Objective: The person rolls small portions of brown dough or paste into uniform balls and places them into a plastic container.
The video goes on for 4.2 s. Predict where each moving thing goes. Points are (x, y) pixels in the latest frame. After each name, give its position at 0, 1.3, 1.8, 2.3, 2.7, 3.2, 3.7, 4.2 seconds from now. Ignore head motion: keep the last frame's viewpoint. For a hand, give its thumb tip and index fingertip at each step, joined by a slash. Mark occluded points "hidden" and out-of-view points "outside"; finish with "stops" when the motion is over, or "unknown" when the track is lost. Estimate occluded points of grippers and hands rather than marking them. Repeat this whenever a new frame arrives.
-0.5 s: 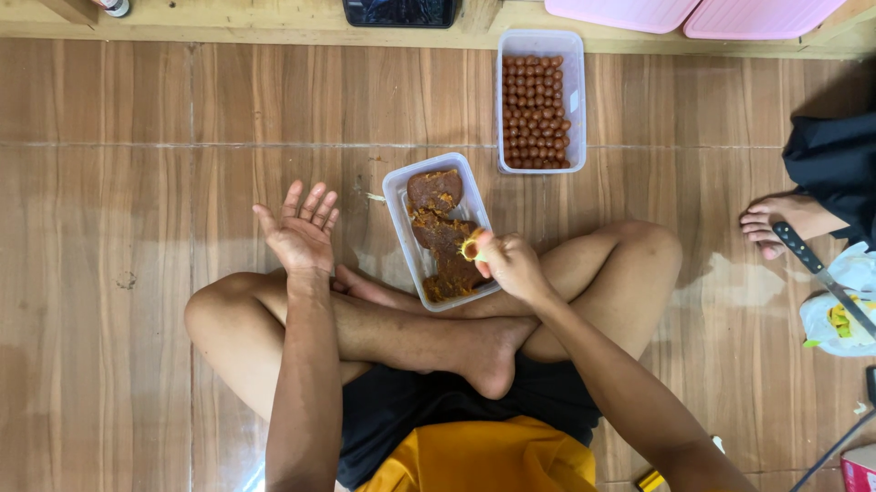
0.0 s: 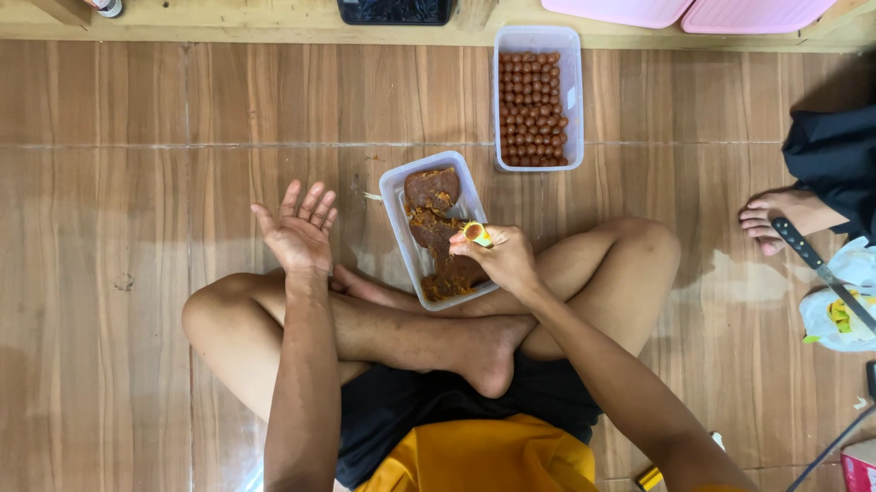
small light-green measuring spoon: (476, 235) (439, 251) (434, 253) (444, 253) (465, 220) (455, 223) (467, 214) (476, 194)
small portion of brown paste: hidden hidden hidden hidden hidden hidden (445, 248) (389, 254)
right hand: (459, 245)/(456, 241) (447, 261)/(439, 260) (435, 262)/(441, 257) (446, 255)/(451, 274) (465, 226)/(461, 237) (448, 235)/(467, 234) (446, 258)/(471, 240) (487, 209)/(480, 198)

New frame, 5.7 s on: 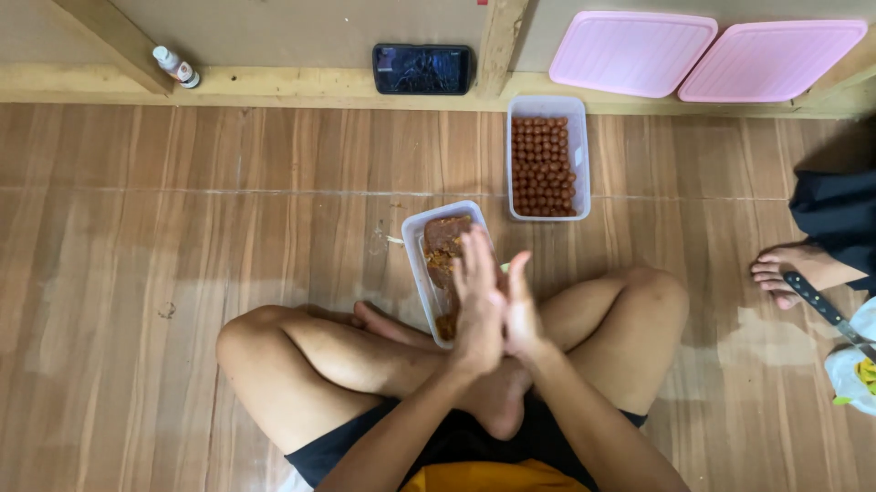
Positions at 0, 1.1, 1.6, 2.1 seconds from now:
left hand: (486, 289)/(465, 237) (564, 400)/(585, 319) (543, 376)/(551, 303) (578, 446)/(615, 368)
right hand: (529, 261)/(475, 235) (546, 263)/(481, 259) (545, 368)/(562, 288) (515, 277)/(434, 280)

